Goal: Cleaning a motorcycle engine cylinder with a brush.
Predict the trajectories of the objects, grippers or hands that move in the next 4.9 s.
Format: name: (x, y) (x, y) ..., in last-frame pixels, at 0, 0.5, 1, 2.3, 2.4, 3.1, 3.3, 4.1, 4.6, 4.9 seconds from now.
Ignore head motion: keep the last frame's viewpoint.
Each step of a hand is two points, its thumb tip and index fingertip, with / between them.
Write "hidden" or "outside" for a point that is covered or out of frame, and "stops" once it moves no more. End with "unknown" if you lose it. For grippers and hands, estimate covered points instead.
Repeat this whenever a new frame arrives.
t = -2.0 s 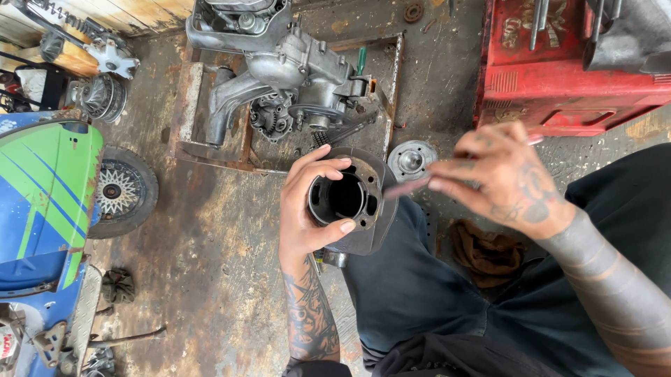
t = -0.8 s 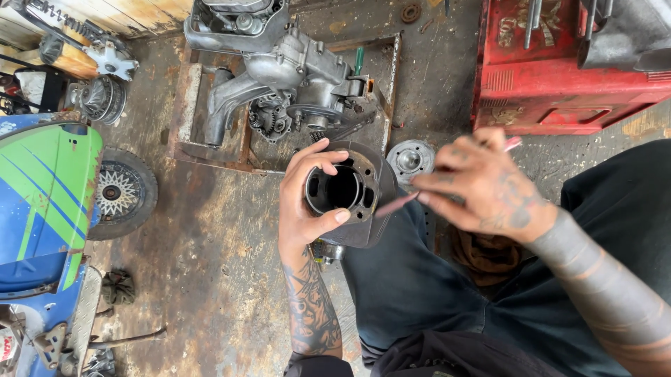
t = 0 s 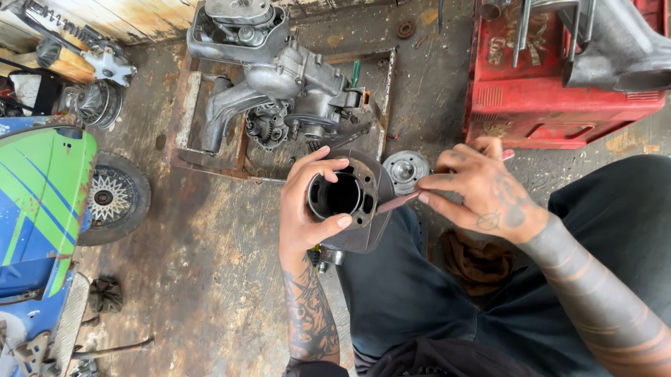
red toothbrush: (441, 183) (437, 199) (425, 212) (433, 192) (434, 194) (431, 192) (431, 194) (449, 179) (454, 174) (443, 182)
left hand: (358, 222)/(339, 185) (360, 221)/(339, 186) (360, 222)/(339, 185) (364, 209)/(336, 161) (373, 200)/(332, 160) (362, 193)/(335, 150) (362, 197)/(341, 157) (360, 201)/(359, 167) (371, 212)/(362, 165) (337, 177)/(346, 145)
right hand: (423, 197)/(416, 191) (414, 214)/(418, 211) (408, 229)/(404, 225) (416, 203)/(411, 202) (416, 204)/(409, 202) (413, 204)/(409, 200) (413, 207)/(409, 203) (428, 191)/(426, 181) (436, 188)/(430, 179) (424, 196)/(417, 188)

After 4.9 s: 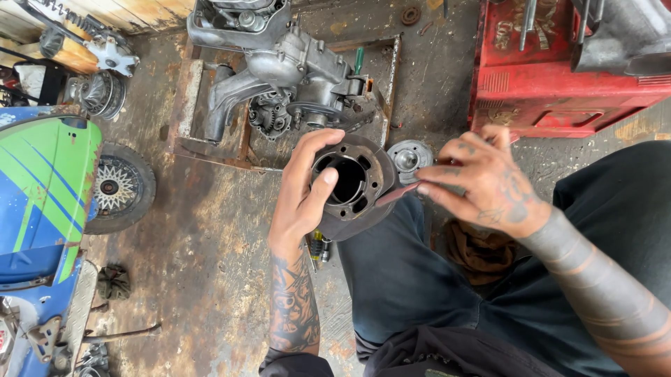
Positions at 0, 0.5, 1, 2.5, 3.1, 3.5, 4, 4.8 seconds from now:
red toothbrush: (442, 173) (452, 167) (437, 186) (466, 152) (458, 159) (461, 156) (443, 175) (439, 181)
left hand: (332, 168)/(341, 135) (327, 160)/(345, 139) (326, 162)/(344, 146) (335, 171)/(346, 155) stops
right hand: (423, 188)/(416, 179) (432, 181)/(427, 171) (414, 203)/(410, 195) (442, 162)/(440, 146) (431, 170)/(430, 157) (438, 167)/(435, 154) (422, 191)/(417, 181) (419, 198)/(413, 188)

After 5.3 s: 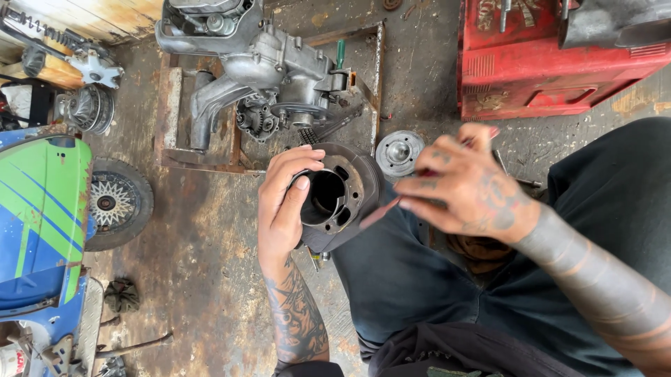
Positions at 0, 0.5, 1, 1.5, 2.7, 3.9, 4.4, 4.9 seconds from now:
red toothbrush: (426, 181) (426, 181) (433, 174) (423, 188) (427, 188) (436, 175) (425, 193) (439, 173)
right hand: (406, 200)/(398, 192) (406, 200)/(400, 191) (413, 191)/(407, 181) (404, 206)/(396, 198) (406, 203)/(400, 195) (418, 191)/(413, 180) (406, 213)/(401, 204) (419, 192)/(417, 180)

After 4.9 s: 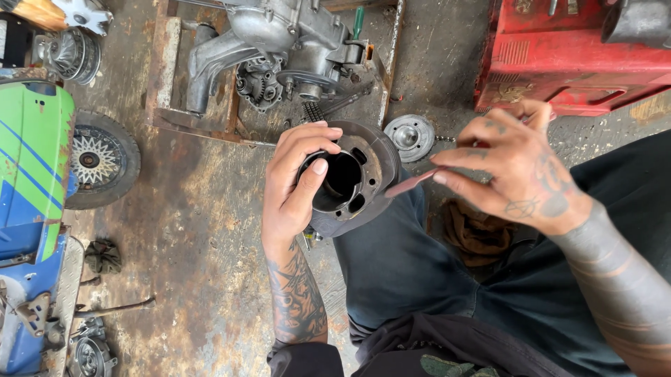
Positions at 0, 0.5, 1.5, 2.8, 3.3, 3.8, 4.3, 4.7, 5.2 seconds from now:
red toothbrush: (462, 158) (449, 174) (455, 167) (464, 157) (471, 153) (478, 143) (464, 160) (470, 152) (465, 163)
right hand: (438, 176)/(437, 163) (423, 192)/(418, 182) (427, 184)/(423, 172) (434, 173)/(432, 157) (439, 170)/(438, 154) (446, 158)/(447, 142) (436, 175)/(434, 161) (440, 169)/(439, 154) (433, 181)/(435, 167)

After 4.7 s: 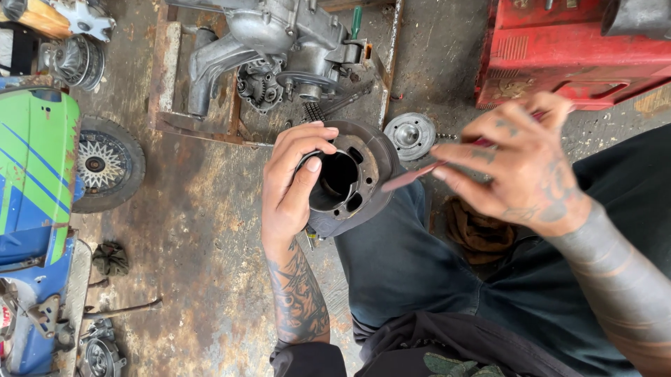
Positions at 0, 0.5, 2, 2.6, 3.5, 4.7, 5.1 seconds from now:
red toothbrush: (465, 150) (461, 161) (403, 230) (396, 229) (397, 227) stops
left hand: (322, 163)/(336, 153) (321, 166)/(334, 157) (327, 163)/(341, 156) (335, 165)/(346, 159) (342, 164)/(352, 158) stops
right hand: (436, 167)/(434, 152) (430, 179)/(431, 165) (384, 248)/(364, 203) (379, 251)/(359, 210) (379, 244)/(362, 212) (385, 245)/(371, 212) (387, 242)/(372, 208)

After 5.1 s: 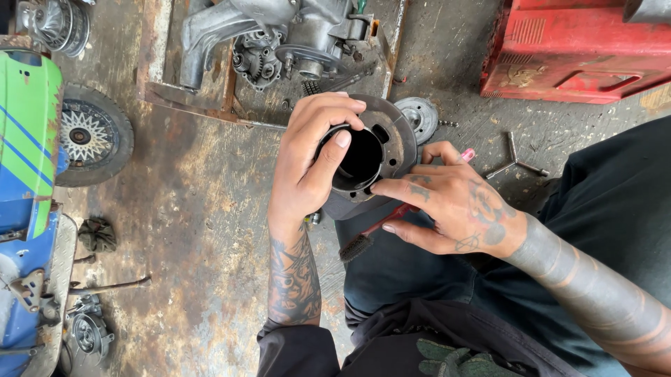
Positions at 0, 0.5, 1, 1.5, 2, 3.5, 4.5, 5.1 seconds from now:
red toothbrush: (407, 207) (406, 207) (406, 208) (402, 212) (402, 212) (433, 198) (458, 204) (456, 201)
right hand: (391, 224)/(377, 188) (391, 227)/(378, 190) (390, 229)/(378, 192) (388, 236)/(374, 196) (388, 232)/(375, 194) (404, 210)/(398, 178) (432, 219)/(403, 173) (423, 211)/(403, 165)

